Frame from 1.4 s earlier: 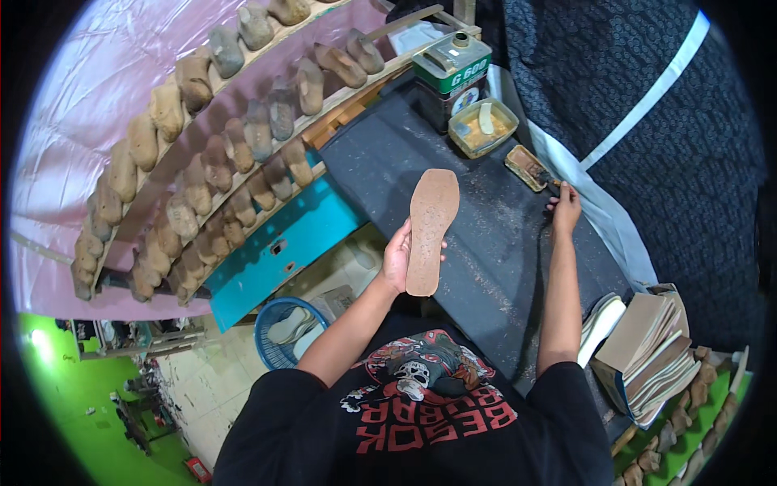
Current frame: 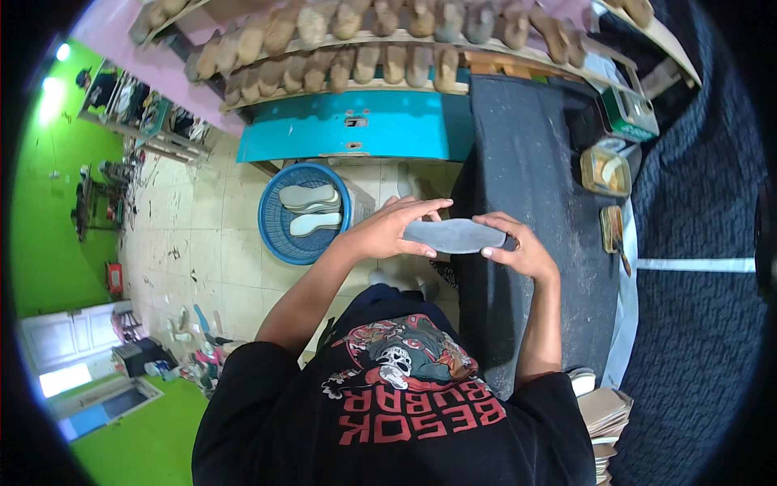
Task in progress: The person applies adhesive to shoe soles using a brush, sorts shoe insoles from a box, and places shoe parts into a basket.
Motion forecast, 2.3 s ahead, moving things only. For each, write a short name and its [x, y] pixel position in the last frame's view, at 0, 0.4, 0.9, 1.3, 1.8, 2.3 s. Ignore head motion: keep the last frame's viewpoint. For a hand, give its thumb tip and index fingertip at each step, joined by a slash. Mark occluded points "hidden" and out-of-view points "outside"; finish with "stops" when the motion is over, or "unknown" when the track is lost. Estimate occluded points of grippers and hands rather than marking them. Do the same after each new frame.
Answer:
tan and grey shoe insole: [459, 236] [361, 237] [304, 240] [313, 230] [322, 224] [322, 225]
left hand: [431, 258]/[450, 205] [358, 257]/[364, 210] [305, 256]/[299, 221] [312, 242]/[306, 219] [321, 235]/[317, 220] [314, 242]/[307, 221]
right hand: [483, 254]/[478, 225] [406, 262]/[396, 214] [332, 256]/[327, 223] [335, 240]/[329, 223] [340, 235]/[336, 221] [338, 250]/[339, 230]

